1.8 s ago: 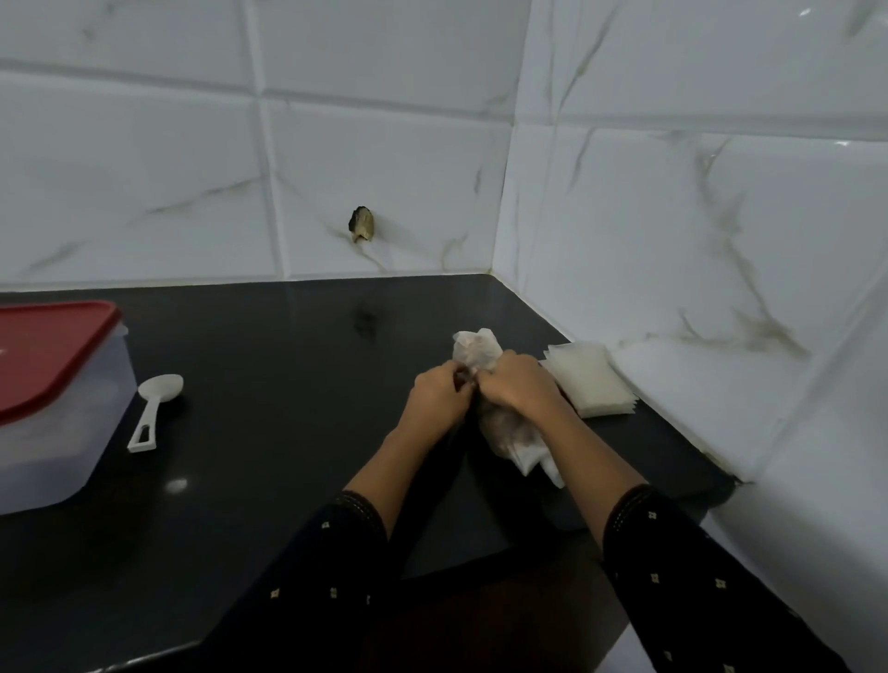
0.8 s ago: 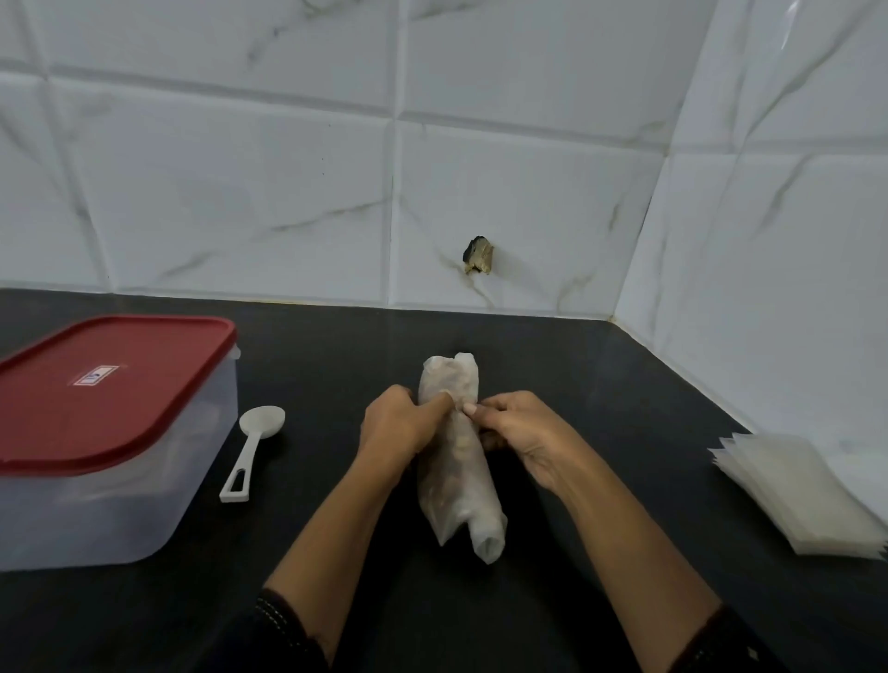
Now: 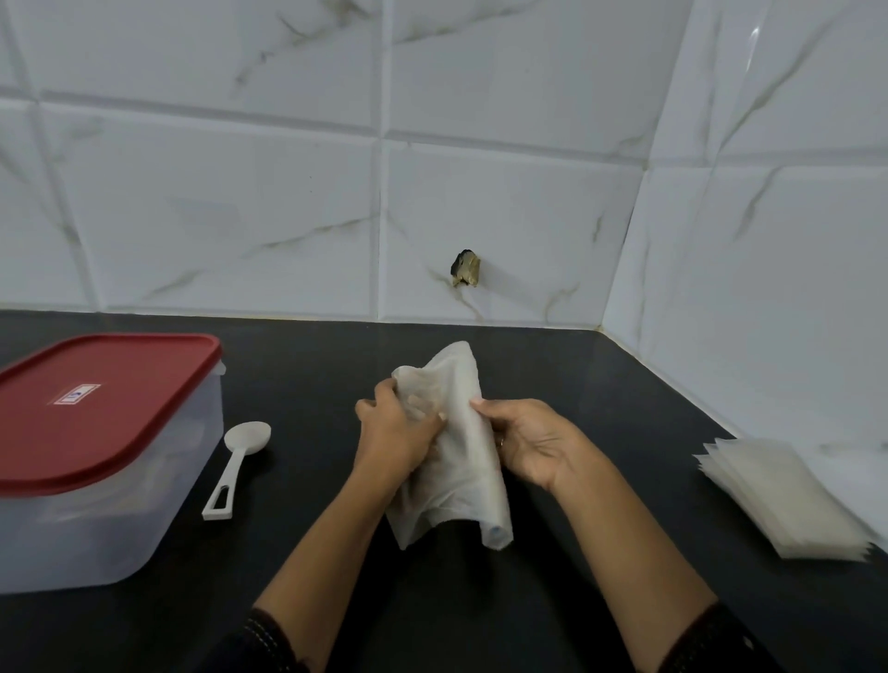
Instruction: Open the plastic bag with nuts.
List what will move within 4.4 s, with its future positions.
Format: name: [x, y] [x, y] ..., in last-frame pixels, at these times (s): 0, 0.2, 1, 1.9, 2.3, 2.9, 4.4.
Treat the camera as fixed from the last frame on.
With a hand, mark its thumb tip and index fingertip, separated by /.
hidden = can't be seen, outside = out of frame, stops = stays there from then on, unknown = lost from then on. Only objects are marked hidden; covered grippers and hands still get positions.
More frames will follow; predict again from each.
zip bag of nuts: [452, 451] [465, 457] [460, 451] [477, 440] [476, 461] [451, 440] [434, 416]
left hand: [442, 404]/[394, 376] [446, 394]/[429, 346] [457, 384]/[455, 424] [439, 395]/[429, 406] [481, 377]/[486, 398] [410, 393]/[430, 396] [403, 390]/[422, 374]
right hand: [466, 407]/[456, 410] [457, 417]/[455, 411] [486, 404]/[457, 400] [506, 375]/[489, 384] [473, 428]/[459, 406] [499, 402]/[492, 377] [492, 394]/[469, 372]

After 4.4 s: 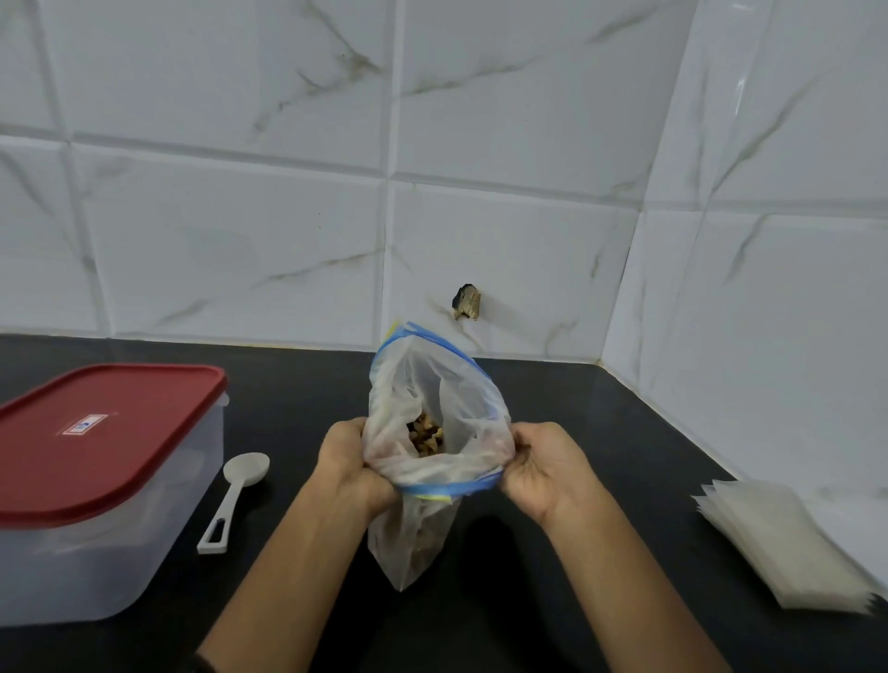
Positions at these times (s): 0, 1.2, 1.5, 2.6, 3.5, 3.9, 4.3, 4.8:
zip bag of nuts: [430, 451] [425, 466] [435, 486] [438, 499] [441, 512] [425, 452] [438, 463] [431, 436]
left hand: [400, 424]/[419, 409] [386, 411]/[410, 423] [400, 415]/[418, 438] [399, 389]/[420, 416] [416, 441]/[398, 423] [391, 402]/[399, 421] [433, 412]/[380, 410] [418, 414]/[411, 415]
right hand: [488, 430]/[466, 407] [423, 431]/[440, 367] [485, 411]/[464, 388] [459, 422]/[465, 413] [479, 406]/[470, 428] [468, 437]/[469, 412] [475, 451]/[464, 436] [471, 446]/[454, 416]

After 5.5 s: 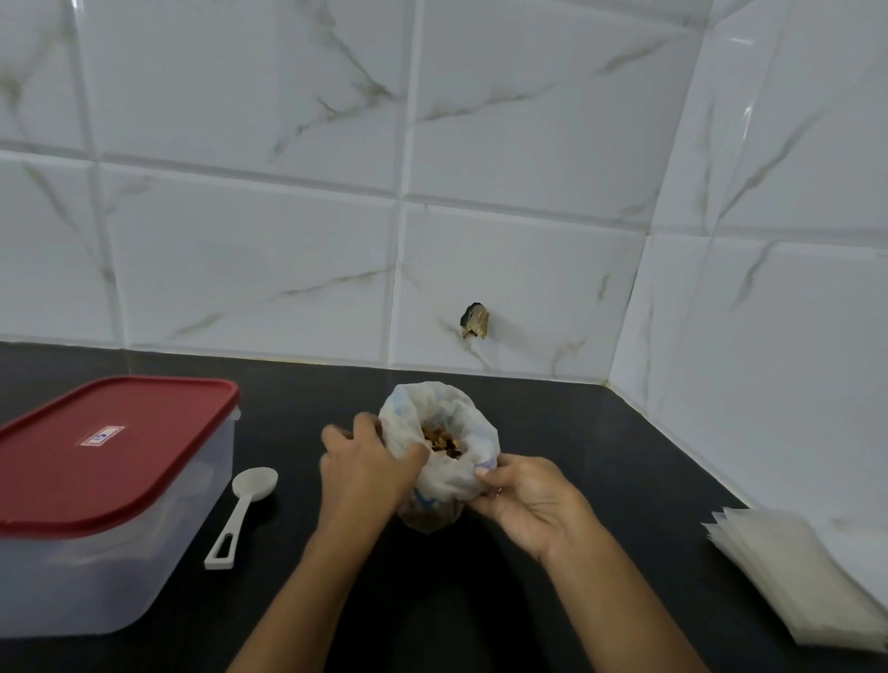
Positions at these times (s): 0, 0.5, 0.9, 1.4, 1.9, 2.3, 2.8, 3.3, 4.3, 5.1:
zip bag of nuts: [438, 455] [442, 457] [441, 463] [440, 454] [454, 499] [467, 519] [463, 545] [460, 547] [472, 571] [463, 597]
left hand: [414, 439]/[379, 428] [408, 435]/[435, 431] [396, 432]/[408, 450] [395, 466]/[412, 453] [425, 464]/[448, 469] [433, 426]/[408, 436] [427, 435]/[440, 469] [419, 448]/[429, 471] outside/[425, 468] outside/[467, 639]
right hand: [466, 477]/[446, 458] [489, 517]/[466, 472] [485, 462]/[474, 466] [506, 492]/[497, 455] [494, 425]/[499, 415] [514, 440]/[496, 436] [496, 436]/[477, 446] [486, 458]/[474, 455] [529, 563]/[524, 499] [524, 568]/[520, 596]

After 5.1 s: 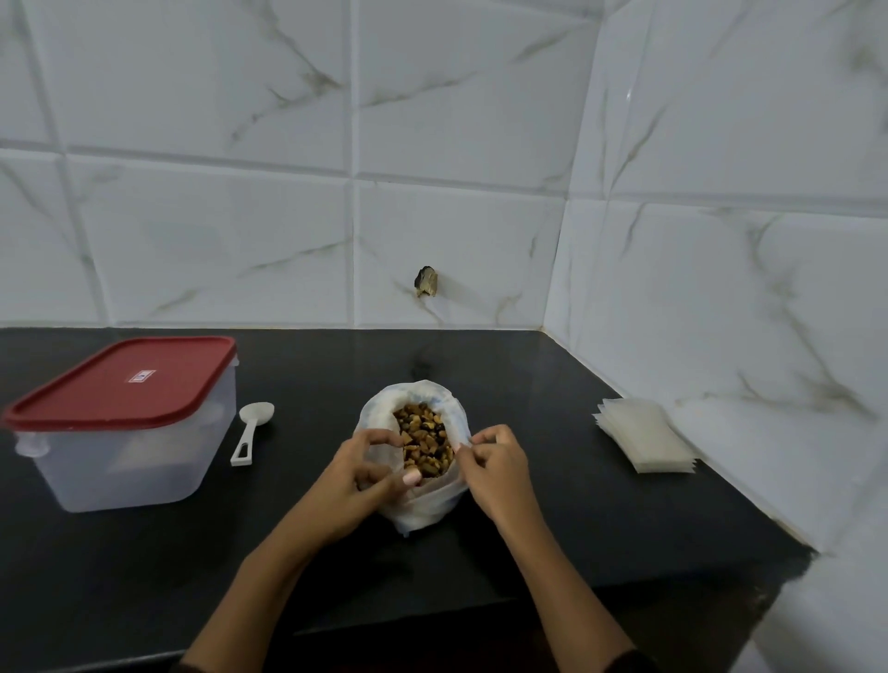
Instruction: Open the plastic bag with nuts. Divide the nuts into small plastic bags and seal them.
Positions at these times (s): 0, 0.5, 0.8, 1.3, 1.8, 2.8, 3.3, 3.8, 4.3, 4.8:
zip bag of nuts: [415, 455] [413, 454] [416, 454] [500, 443] [542, 430] stops
small clear plastic bag: hidden hidden hidden hidden hidden [646, 412] [603, 379] [407, 404] [400, 423] [403, 424]
left hand: [430, 487]/[418, 478] [415, 489]/[383, 394] [420, 502]/[375, 412] [523, 478]/[473, 398] [589, 451]/[499, 383] [630, 425]/[611, 395] [572, 374]/[568, 354] [385, 412]/[378, 379] [378, 420]/[375, 397] [262, 435]/[236, 402]
right hand: [458, 441]/[458, 463] [455, 451]/[460, 457] [461, 453]/[459, 418] [554, 435]/[542, 411] [584, 422]/[570, 400] [677, 432]/[664, 403] [629, 397]/[612, 367] [433, 417]/[416, 396] [426, 424]/[411, 419] [306, 405]/[288, 410]

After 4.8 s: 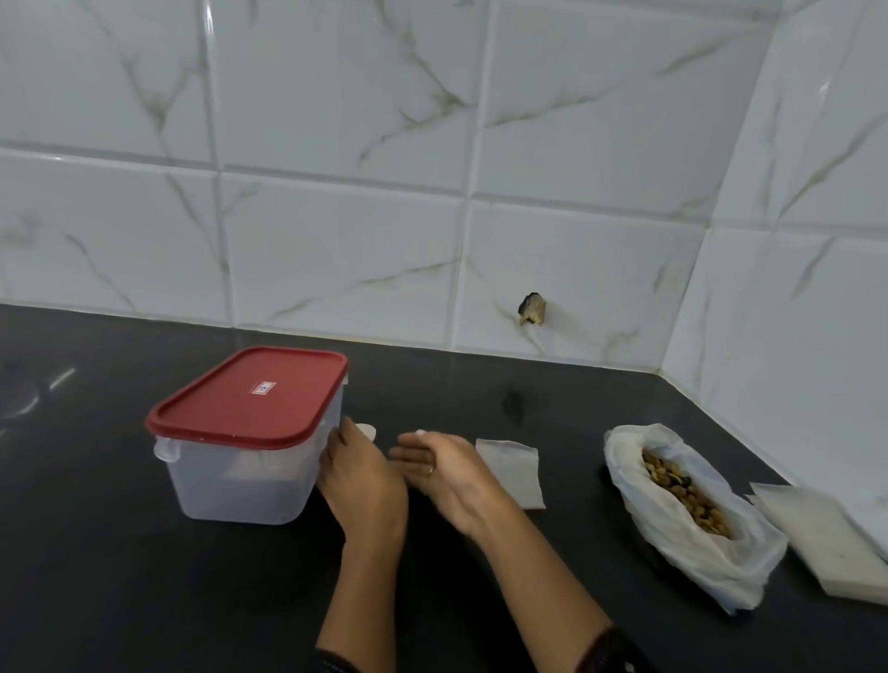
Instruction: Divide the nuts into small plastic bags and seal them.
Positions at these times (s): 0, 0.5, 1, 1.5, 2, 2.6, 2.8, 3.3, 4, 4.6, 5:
white plastic measuring spoon: [362, 441] [424, 418] [541, 409] [526, 424] [528, 422] [530, 419] [523, 409] [540, 401] [697, 444] [680, 453] [667, 458]
small clear plastic bag: [511, 473] [511, 473] [509, 473] [496, 473] [498, 449] [510, 443] [514, 451] [508, 446] [631, 466] [608, 461] [608, 466]
left hand: [364, 462]/[341, 422] [422, 431]/[428, 403] [488, 434]/[493, 432] [494, 421]/[503, 430] [536, 467]/[509, 401] [529, 454]/[527, 417] [538, 462]/[527, 417] [546, 449]/[530, 424] [690, 481]/[662, 444] [656, 470]/[626, 456] [663, 474]/[634, 454]
right hand: [411, 437]/[393, 440] [426, 425]/[423, 411] [550, 420]/[526, 423] [502, 429]/[507, 442] [520, 426]/[524, 455] [549, 391]/[533, 420] [532, 386]/[520, 421] [537, 386]/[534, 419] [702, 456]/[709, 417] [706, 443]/[681, 414] [696, 451]/[663, 429]

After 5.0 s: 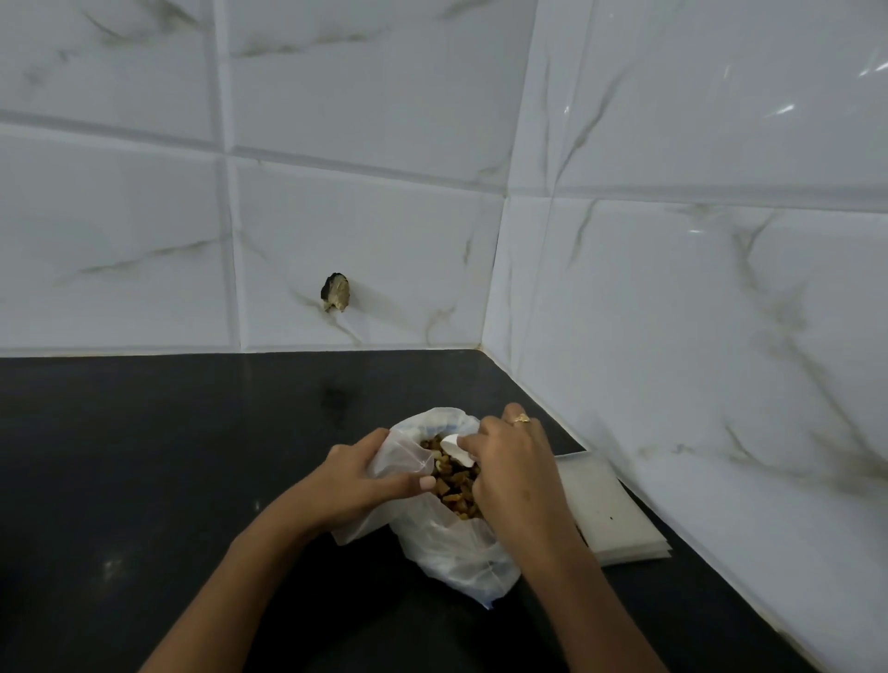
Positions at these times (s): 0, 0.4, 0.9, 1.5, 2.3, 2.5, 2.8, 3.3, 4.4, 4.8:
white plastic measuring spoon: [462, 450] [459, 456] [458, 458] [480, 441] [410, 435] [415, 434] [462, 419] [468, 450] [482, 447] [481, 454]
small clear plastic bag: [388, 479] [387, 476] [399, 470] [390, 461] [381, 461] [387, 460] [395, 459] [385, 474] [402, 460] [403, 466]
left hand: [436, 482]/[423, 455] [443, 470]/[430, 439] [432, 446]/[443, 434] [432, 471]/[415, 415] [430, 466]/[416, 421] [443, 473]/[422, 421] [444, 465]/[424, 419] [422, 489]/[408, 445] [445, 475]/[420, 421] [448, 483]/[419, 426]
right hand: [483, 439]/[456, 418] [474, 436]/[451, 422] [474, 448]/[454, 446] [498, 435]/[482, 430] [445, 429]/[424, 429] [454, 427]/[427, 425] [476, 420]/[461, 407] [482, 446]/[465, 426] [505, 446]/[488, 443] [504, 451]/[489, 447]

